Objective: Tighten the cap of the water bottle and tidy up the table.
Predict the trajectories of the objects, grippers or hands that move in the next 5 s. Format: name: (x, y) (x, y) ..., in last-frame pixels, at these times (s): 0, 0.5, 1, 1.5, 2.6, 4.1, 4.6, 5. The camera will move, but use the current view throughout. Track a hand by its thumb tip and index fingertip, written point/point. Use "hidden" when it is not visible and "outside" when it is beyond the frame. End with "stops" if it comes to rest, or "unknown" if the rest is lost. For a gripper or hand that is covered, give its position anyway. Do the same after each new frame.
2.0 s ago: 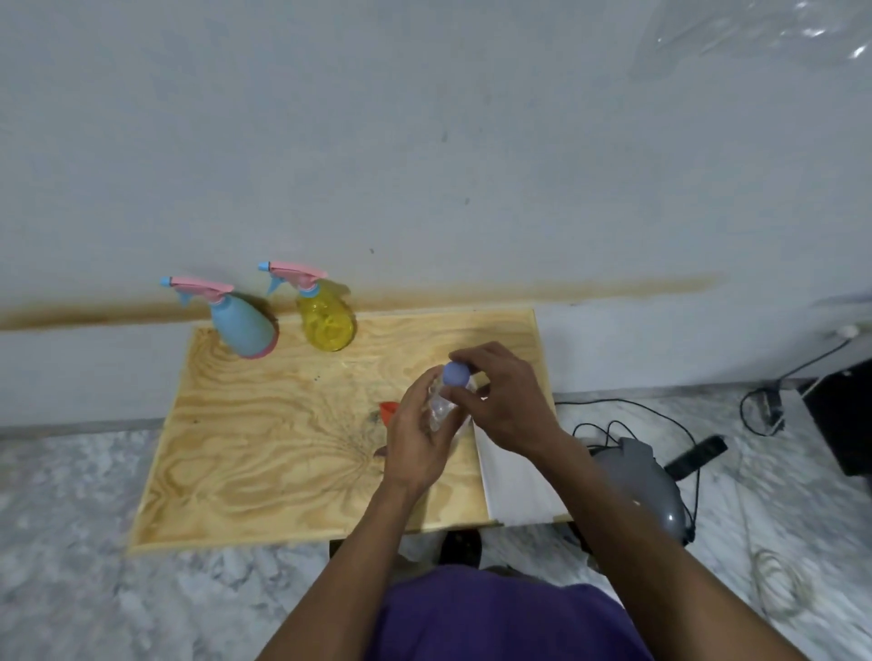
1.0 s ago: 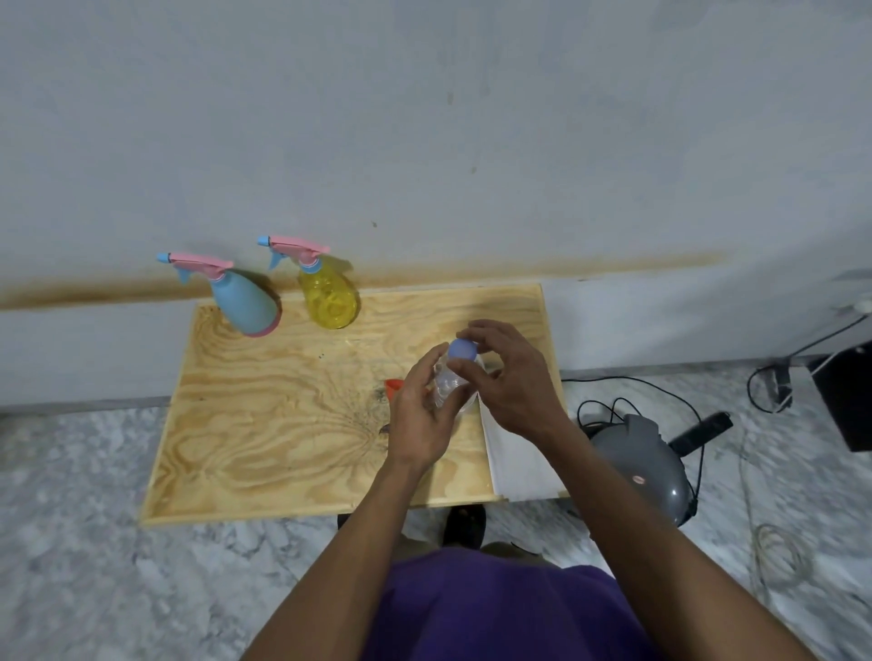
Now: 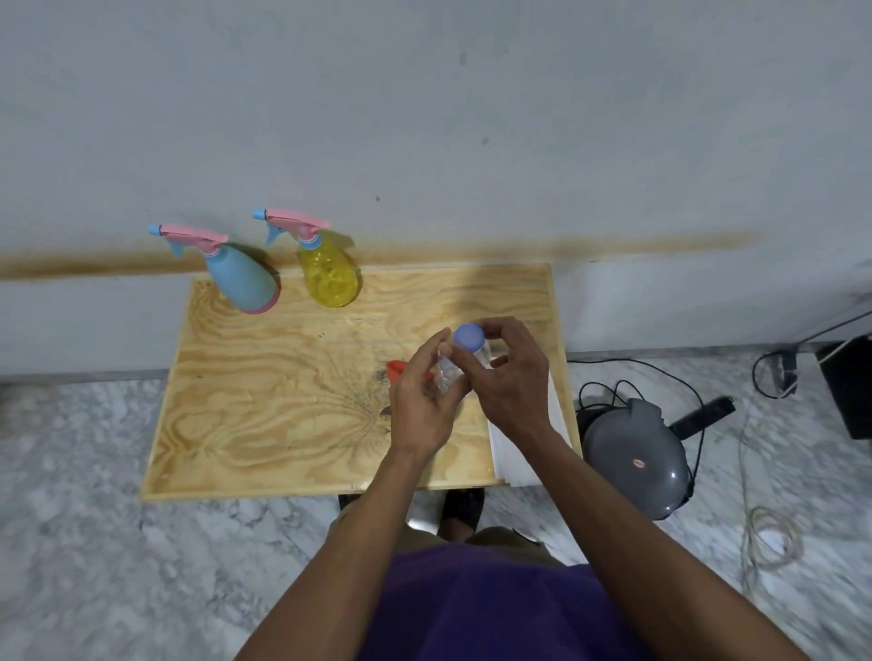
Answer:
clear water bottle with blue cap: (456, 360) (461, 364) (462, 364) (461, 365) (467, 339) (501, 236) stops
red plastic funnel: (398, 371) (407, 377) (399, 373) (405, 384) (398, 357) (449, 290) stops
left hand: (469, 373)/(446, 337) (426, 390)/(387, 375) (430, 372)/(394, 360) (391, 372)/(389, 368) (397, 353)/(389, 344) (457, 277)/(443, 265) (454, 287)/(433, 273) (429, 389)/(426, 372)
right hand: (446, 345)/(473, 330) (451, 346)/(478, 331) (456, 345)/(480, 332) (453, 348)/(478, 330) (473, 303)/(491, 284) (499, 197)/(519, 183) (526, 262)/(549, 240) (532, 375)/(541, 360)

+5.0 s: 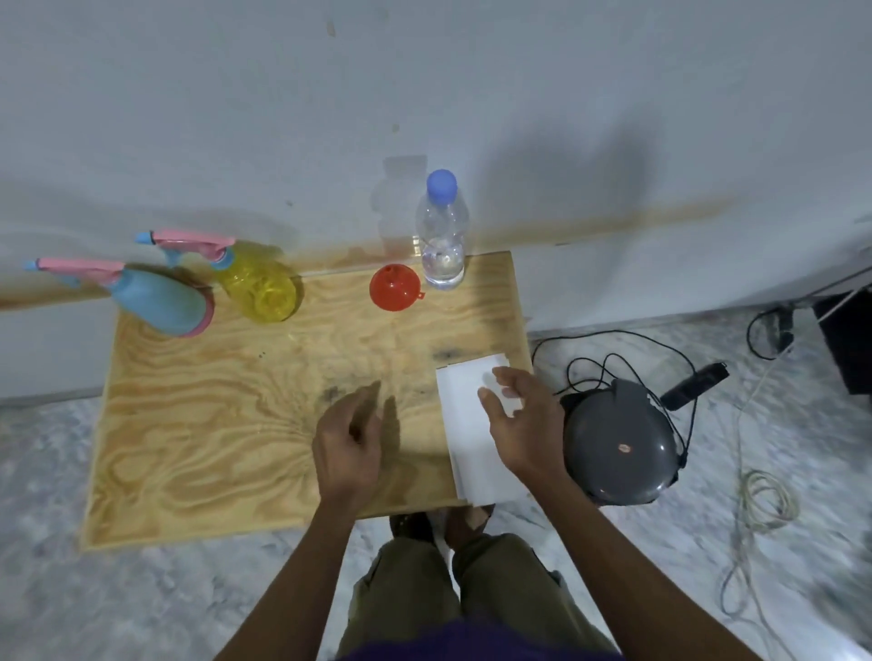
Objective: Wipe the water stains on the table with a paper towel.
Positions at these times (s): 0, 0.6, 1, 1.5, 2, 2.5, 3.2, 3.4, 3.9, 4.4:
white paper towel: (477, 428) (477, 428) (481, 422) (483, 421) (481, 421) (451, 416) (315, 383) (317, 381) (314, 379) (234, 361)
left hand: (374, 414)/(370, 394) (401, 445)/(384, 423) (401, 444)/(382, 421) (400, 445)/(381, 421) (399, 444)/(382, 421) (397, 446)/(382, 422) (161, 449)/(156, 430) (157, 450)/(151, 430) (158, 454)/(146, 428) (138, 459)/(123, 436)
right hand: (483, 392)/(493, 373) (477, 431)/(499, 409) (484, 423)/(484, 416) (473, 420)/(479, 397) (454, 413)/(473, 388) (436, 401)/(463, 365) (313, 364)/(339, 339) (307, 369)/(340, 338) (307, 364)/(334, 338) (228, 374)/(243, 341)

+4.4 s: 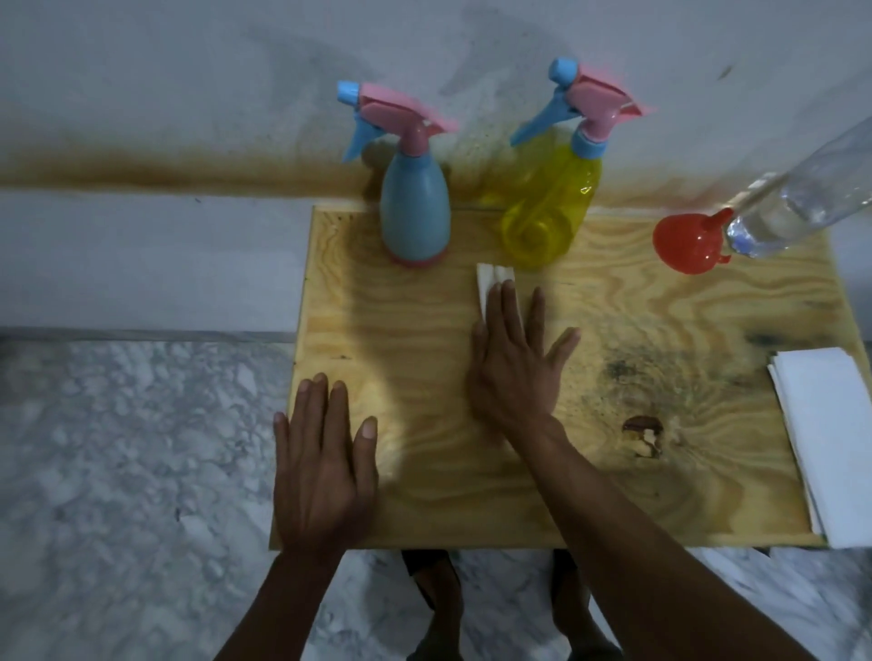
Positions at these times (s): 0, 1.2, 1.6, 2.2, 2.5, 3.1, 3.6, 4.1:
white paper towel: (493, 307) (634, 354) (631, 408) (371, 440) (471, 461) (627, 462) (826, 506) outside
left hand: (361, 425)/(331, 389) (389, 438)/(356, 400) (373, 446)/(346, 405) (315, 456)/(318, 424) (378, 482)/(361, 430) (472, 485)/(434, 451) (597, 489)/(544, 441) outside
right hand: (483, 324)/(500, 283) (634, 392)/(647, 347) (614, 443)/(638, 404) (374, 500)/(377, 442) (482, 515)/(487, 457) (626, 511)/(628, 479) (835, 542)/(819, 523) outside

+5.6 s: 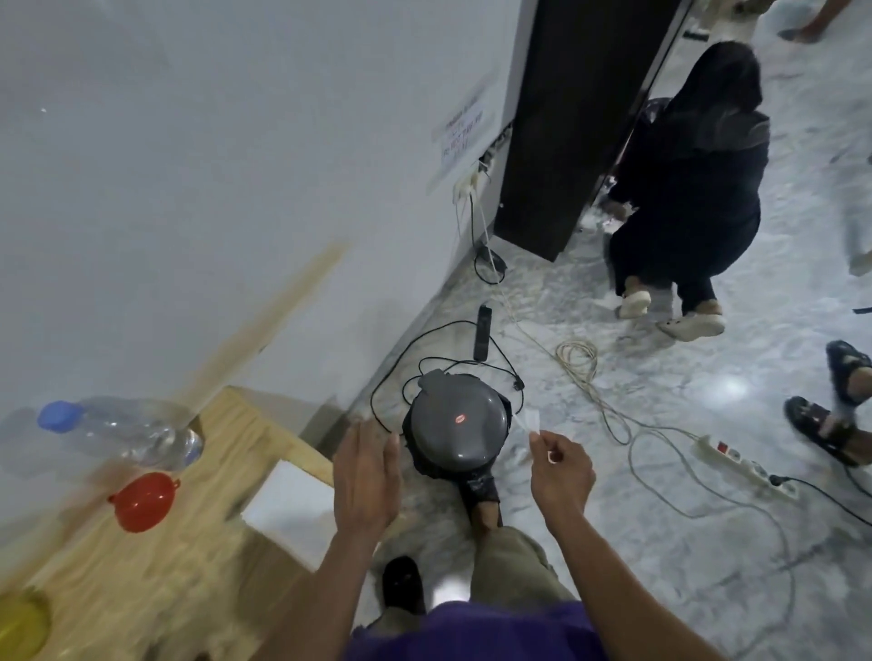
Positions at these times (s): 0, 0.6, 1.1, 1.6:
white paper towel: (530, 424) (532, 396) (495, 394) hidden
left hand: (388, 433)/(379, 436) (442, 411)/(412, 406) (448, 417)/(420, 405) (449, 402)/(418, 394)
right hand: (537, 434)/(538, 438) (538, 408)/(537, 411) (503, 406)/(510, 406) (507, 397)/(519, 391)

